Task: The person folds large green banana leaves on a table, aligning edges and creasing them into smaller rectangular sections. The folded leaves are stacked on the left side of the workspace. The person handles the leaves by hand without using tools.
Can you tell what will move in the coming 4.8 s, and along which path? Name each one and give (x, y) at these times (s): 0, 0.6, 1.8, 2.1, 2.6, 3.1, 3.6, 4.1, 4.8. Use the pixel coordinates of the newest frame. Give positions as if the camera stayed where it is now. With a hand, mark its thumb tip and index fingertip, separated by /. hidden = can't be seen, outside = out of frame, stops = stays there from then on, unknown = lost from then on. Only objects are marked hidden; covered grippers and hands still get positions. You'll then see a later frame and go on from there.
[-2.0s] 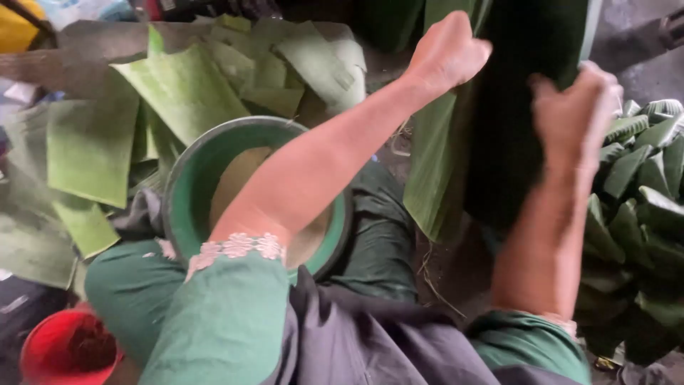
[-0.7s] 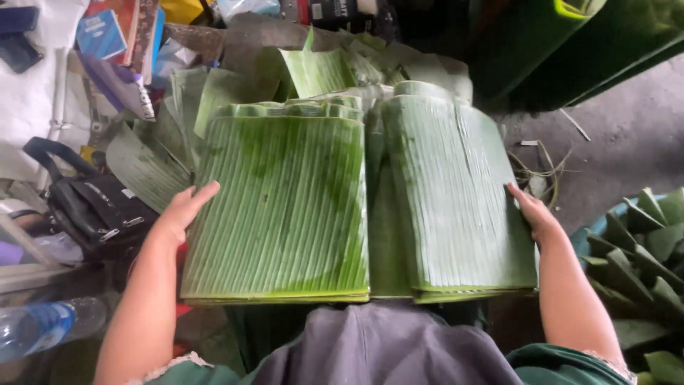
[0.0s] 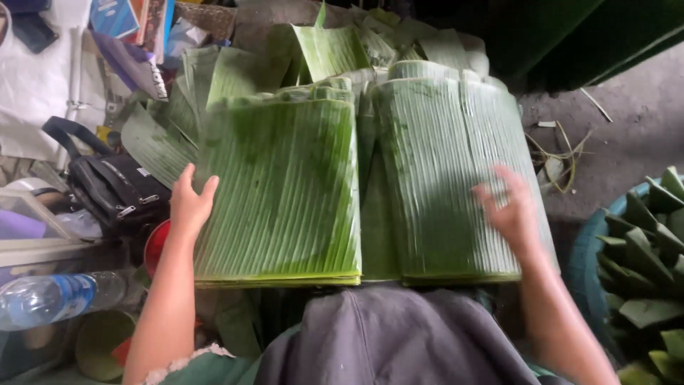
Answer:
large bundle of banana leaves: (353, 182) (351, 184) (351, 184) (351, 184) (345, 173) (333, 172) (287, 187) (291, 191) (282, 163)
folded dark banana leaf: (460, 176) (501, 170) (540, 183) (546, 192) stops
left hand: (216, 179)/(191, 167) (257, 214)/(244, 194) (255, 213)/(241, 194) (271, 227)/(258, 202) (329, 294)/(326, 249) (299, 266)/(264, 243) outside/(7, 251) (37, 261)/(33, 274) (300, 264)/(283, 210)
right hand: (474, 190)/(490, 167) (471, 251)/(477, 231) (528, 233)/(533, 226) (527, 215)/(529, 216) (375, 234)/(366, 215) (371, 223)/(363, 226) (387, 239)/(375, 243) (383, 236)/(374, 238) (386, 236)/(376, 237)

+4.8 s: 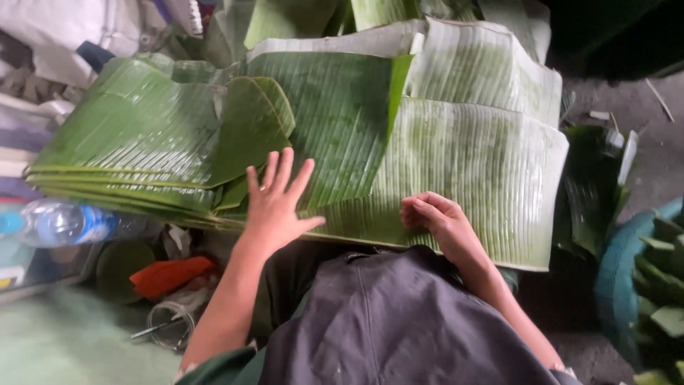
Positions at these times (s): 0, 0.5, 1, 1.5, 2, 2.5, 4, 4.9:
short banana leaf sheet: (337, 123) (194, 79) (104, 30) (155, 98) stops
long pale banana leaf: (465, 176) (465, 176) (465, 176) (465, 176) (384, 175) (385, 185) (383, 163) (374, 157)
left hand: (321, 221)/(311, 162) (120, 107)/(93, 100) (133, 34)/(137, 1) (251, 159)/(257, 145) (276, 188)/(269, 173) (204, 205)/(179, 197) (276, 200)/(278, 183) (251, 176)/(248, 175)
right hand: (415, 202)/(404, 202) (415, 205)/(403, 208) (418, 202)/(404, 202) (516, 207)/(504, 205) (550, 261)/(545, 278) (535, 223)/(540, 233) (459, 253)/(454, 222) (311, 210)/(303, 173)

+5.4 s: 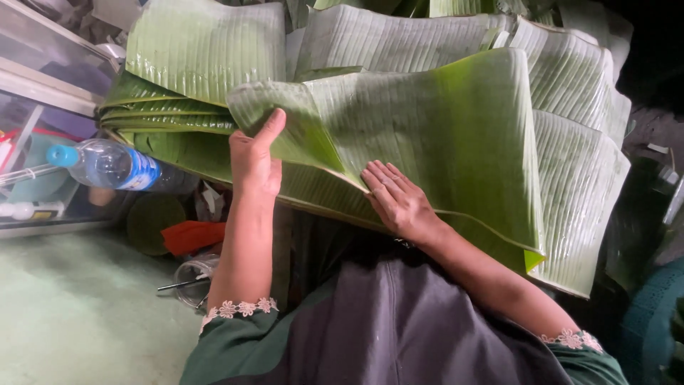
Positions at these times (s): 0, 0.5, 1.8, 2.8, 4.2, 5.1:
long pale banana leaf: (417, 134) (446, 164) (444, 167) (445, 171) (489, 141) (494, 161)
left hand: (282, 115)/(267, 123) (324, 135)/(327, 141) (308, 142)/(293, 141) (321, 151)/(310, 154) (344, 176)/(345, 139) (342, 172)/(344, 140)
right hand: (364, 195)/(361, 175) (366, 212)/(346, 186) (367, 176)/(346, 150) (350, 160)/(359, 158) (393, 172)/(392, 154) (376, 190)/(387, 186)

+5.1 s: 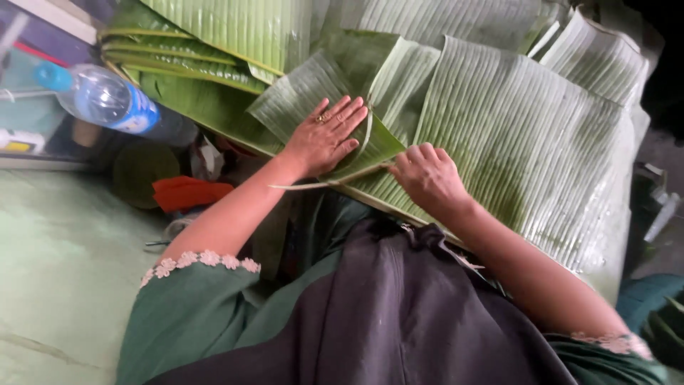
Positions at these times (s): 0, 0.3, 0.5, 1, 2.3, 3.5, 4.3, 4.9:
long pale banana leaf: (518, 155) (510, 151) (514, 153) (567, 183) (504, 178) (535, 189) (564, 184) (607, 162)
rectangular banana leaf pieces: (315, 112) (319, 113) (320, 115) (339, 126) (351, 76) (448, 136) (394, 120) (423, 84)
left hand: (360, 145)/(368, 111) (359, 145)/(366, 110) (357, 143)/(365, 111) (323, 118)/(306, 80) (404, 125)/(363, 116) (448, 154)/(430, 162) (374, 91)/(356, 95) (439, 72)/(405, 86)
right hand: (393, 169)/(405, 166) (402, 177)/(409, 182) (406, 188)/(413, 192) (509, 180)/(504, 186) (443, 180)/(455, 172) (446, 161)/(457, 165) (463, 210)/(462, 183) (441, 198)/(464, 170)

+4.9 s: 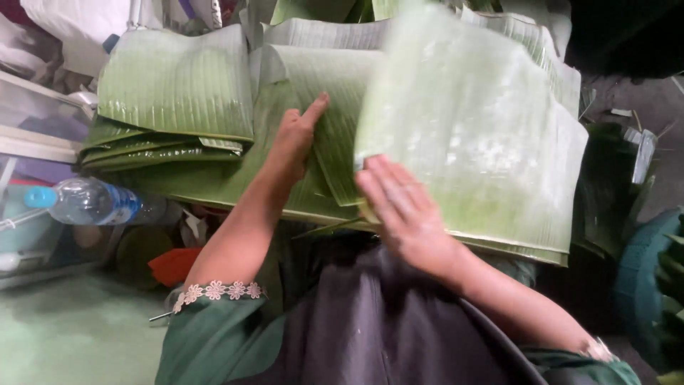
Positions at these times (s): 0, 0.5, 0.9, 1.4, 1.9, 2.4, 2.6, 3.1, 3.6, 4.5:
long pale banana leaf: (470, 134) (445, 162) (453, 163) (505, 171) (493, 148) (506, 153) (492, 131) (467, 155) (469, 159) (516, 161)
rectangular banana leaf pieces: (326, 112) (318, 101) (313, 94) (365, 138) (320, 120) (260, 88) (343, 134) (326, 171) (316, 93) (333, 132)
left hand: (328, 101)/(317, 118) (356, 147)/(324, 143) (351, 156)/(333, 159) (357, 146)/(341, 147) (303, 116)/(286, 132) (226, 91)/(214, 98) (328, 97)/(308, 111) (364, 136)/(349, 141) (351, 149)/(339, 163) (309, 119)/(298, 127)
right hand: (355, 204)/(357, 175) (355, 213)/(357, 186) (418, 167)/(429, 168) (416, 164)/(429, 166) (411, 192)/(410, 168) (458, 203)/(448, 179) (434, 215)/(418, 184) (347, 233)/(347, 195) (413, 158)/(423, 157) (424, 203)/(416, 178)

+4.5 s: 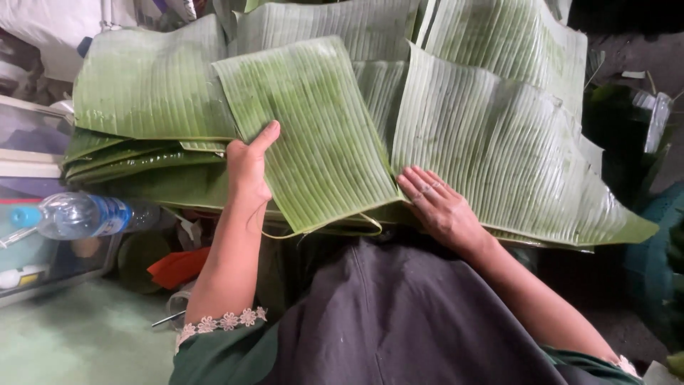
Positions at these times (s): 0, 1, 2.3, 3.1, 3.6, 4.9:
long pale banana leaf: (502, 155) (441, 162) (499, 185) (398, 162) (399, 170) (499, 190)
rectangular banana leaf pieces: (310, 134) (351, 73) (245, 91) (359, 86) (372, 88) (241, 40)
left hand: (282, 123)/(272, 131) (341, 145)/(316, 155) (208, 100)/(197, 110) (346, 144)/(331, 155) (361, 159)/(355, 173) (213, 65)/(209, 68)
right hand: (407, 204)/(398, 178) (389, 206)/(387, 183) (430, 239)/(414, 212) (387, 198)/(387, 175) (422, 156)/(432, 156) (529, 161)/(510, 164)

